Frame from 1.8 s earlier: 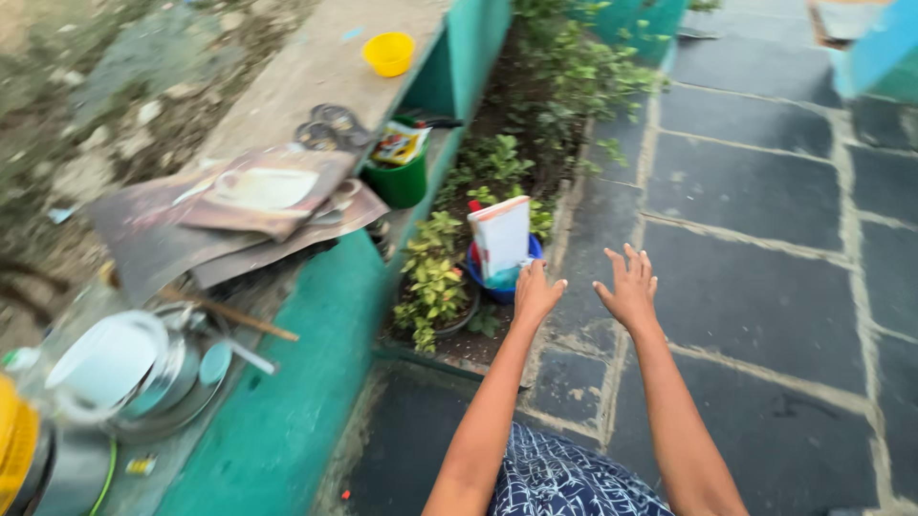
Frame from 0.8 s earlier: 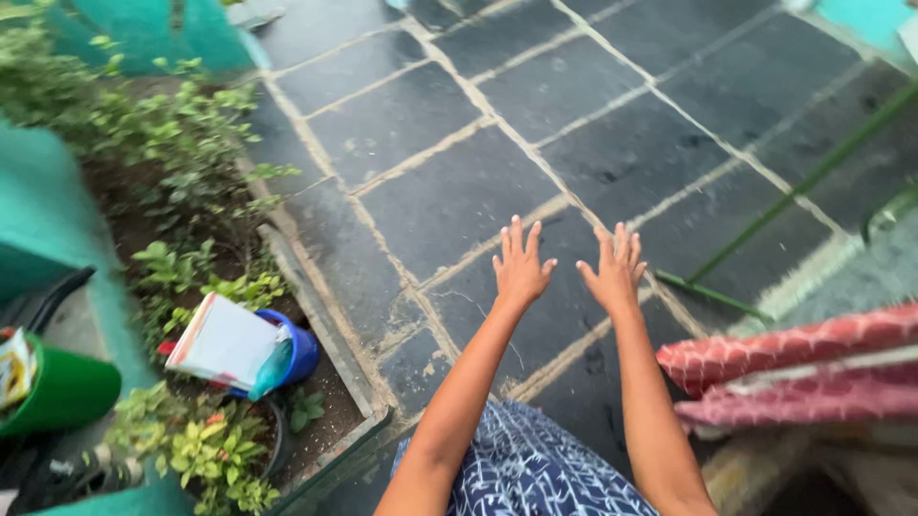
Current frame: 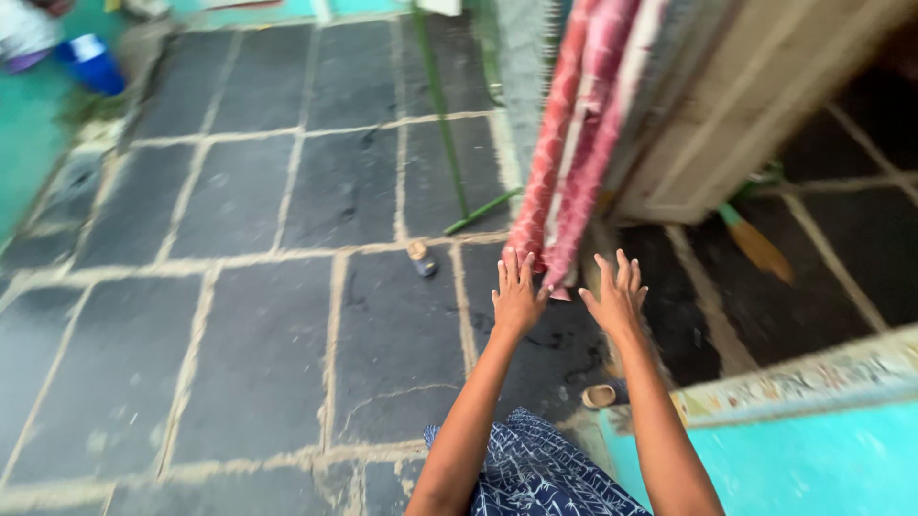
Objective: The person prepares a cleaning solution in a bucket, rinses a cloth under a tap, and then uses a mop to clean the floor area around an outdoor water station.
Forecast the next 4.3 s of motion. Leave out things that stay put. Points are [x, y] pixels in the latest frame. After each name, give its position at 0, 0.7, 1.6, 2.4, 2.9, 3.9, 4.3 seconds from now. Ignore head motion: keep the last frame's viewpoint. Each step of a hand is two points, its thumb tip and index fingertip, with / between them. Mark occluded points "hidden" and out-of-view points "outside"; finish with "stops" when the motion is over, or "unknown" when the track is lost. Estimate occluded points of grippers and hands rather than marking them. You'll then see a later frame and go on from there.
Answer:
left hand: [552, 289]/[529, 253] [708, 280]/[714, 237] [807, 191]/[826, 156] [853, 173]/[873, 143] outside [774, 206]/[776, 206] [777, 193]/[771, 174]
right hand: [581, 294]/[598, 256] [739, 282]/[784, 254] [820, 213]/[871, 194] [864, 178]/[915, 163] outside [832, 209]/[848, 199] [823, 192]/[839, 181]

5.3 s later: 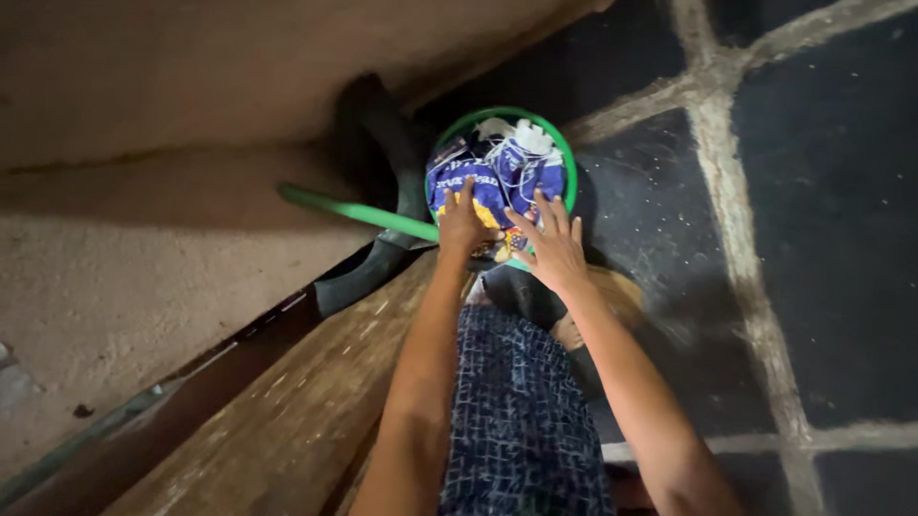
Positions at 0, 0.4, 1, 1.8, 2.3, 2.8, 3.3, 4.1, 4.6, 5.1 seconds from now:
grass broom with green handle: [423, 231] [424, 230] [440, 219] [477, 284] [453, 354] [352, 458] outside hidden outside outside
black rubber inner tube: [390, 186] [390, 186] [390, 186] [390, 186] [404, 252] [339, 277] outside outside outside outside
left hand: [500, 239]/[466, 179] [387, 210]/[364, 237] [417, 184]/[416, 190] [410, 241]/[415, 246] [413, 315]/[420, 317] [371, 395]/[323, 390] outside unknown
right hand: [518, 257]/[509, 209] [520, 255]/[520, 212] [537, 253]/[547, 218] [536, 240]/[546, 205] [433, 302]/[437, 253] [338, 345]/[331, 305] unknown

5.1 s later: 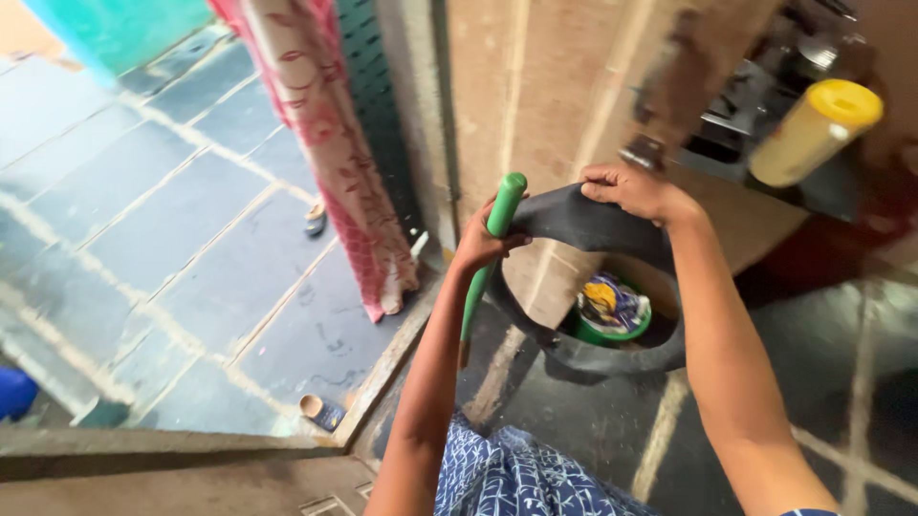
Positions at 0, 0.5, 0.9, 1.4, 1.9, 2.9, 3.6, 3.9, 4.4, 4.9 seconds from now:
grass broom with green handle: [482, 272] [343, 221] [262, 190] [198, 145] [146, 117] [103, 31] outside outside outside outside
black rubber inner tube: [591, 272] [415, 215] [325, 193] [254, 156] [210, 117] outside outside outside outside outside
left hand: [529, 243]/[524, 198] [356, 172]/[349, 177] [260, 144]/[258, 136] [177, 94]/[173, 89] [145, 67]/[138, 63] outside outside outside outside outside
right hand: [583, 194]/[578, 196] [413, 143]/[415, 149] [327, 142]/[324, 137] [254, 126]/[246, 109] [195, 47]/[194, 35] outside outside outside outside outside

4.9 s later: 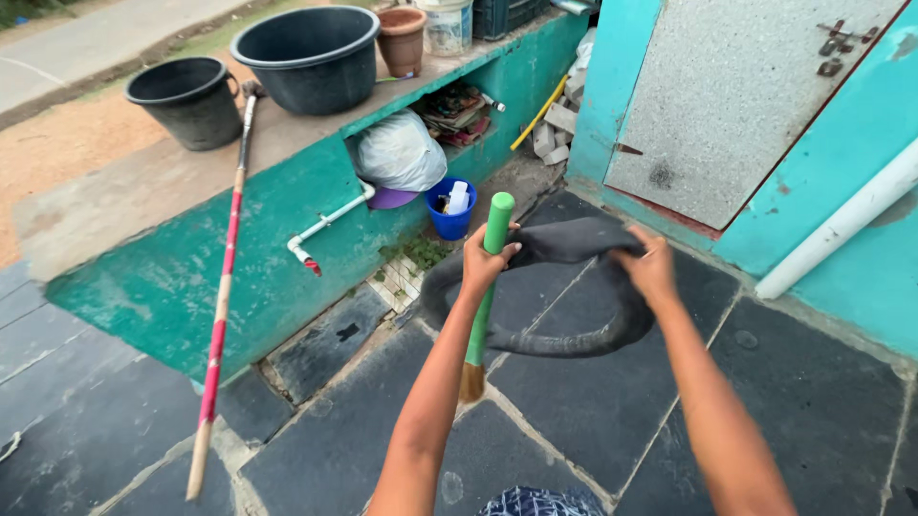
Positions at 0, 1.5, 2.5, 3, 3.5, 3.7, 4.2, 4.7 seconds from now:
grass broom with green handle: [485, 298] [509, 107] [535, 64] [502, 54] [478, 71] [469, 71] [461, 79] [450, 77]
black rubber inner tube: [545, 287] [558, 60] [539, 46] [531, 61] [508, 80] [493, 89] [478, 93] [466, 111]
left hand: [518, 249]/[512, 228] [523, 73]/[513, 83] [543, 62]/[540, 58] [504, 40]/[498, 29] [474, 55]/[467, 52] [462, 56]/[456, 56] [453, 69]/[447, 70] [445, 71]/[441, 74]
right hand: [612, 253]/[622, 230] [592, 54]/[603, 59] [539, 70]/[544, 60] [534, 54]/[549, 51] [551, 68]/[539, 69] [523, 81]/[514, 85] [487, 72]/[479, 78] [461, 75]/[458, 83]

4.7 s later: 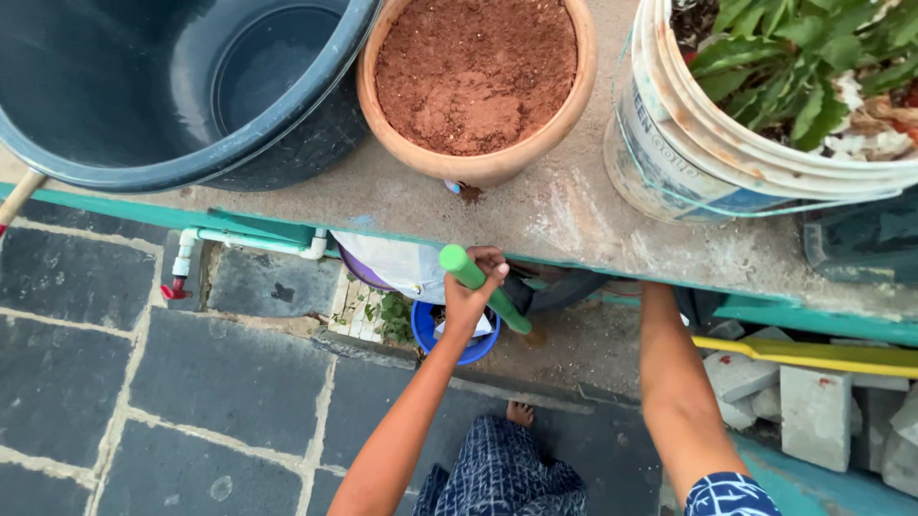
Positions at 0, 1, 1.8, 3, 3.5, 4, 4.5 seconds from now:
grass broom with green handle: [493, 294] [493, 270] [449, 327] outside outside outside outside
black rubber inner tube: [559, 290] hidden [582, 274] hidden hidden hidden hidden
left hand: [505, 271]/[498, 259] [504, 246]/[489, 253] [464, 296]/[456, 302] outside outside outside outside
right hand: [673, 199]/[657, 198] [629, 223]/[617, 219] [524, 316]/[545, 296] outside outside outside outside

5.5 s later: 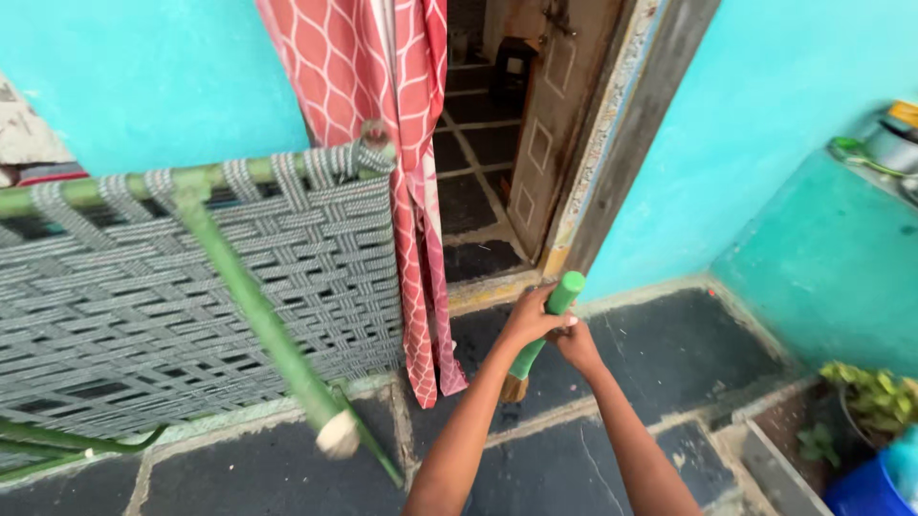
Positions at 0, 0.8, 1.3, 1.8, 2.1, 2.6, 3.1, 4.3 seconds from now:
grass broom with green handle: [542, 335] [522, 162] [477, 108] [452, 64] [440, 35] [413, 25] [367, 7] outside
left hand: [572, 324]/[568, 296] [531, 154]/[522, 140] [483, 104]/[480, 97] [460, 49]/[456, 46] [441, 17]/[444, 22] [419, 4]/[419, 8] outside outside
right hand: [546, 335]/[544, 318] [520, 174]/[516, 163] [472, 119]/[472, 111] [449, 81]/[448, 76] [434, 49]/[432, 44] [410, 41]/[405, 37] [369, 24]/[362, 22] [291, 17]/[291, 11]

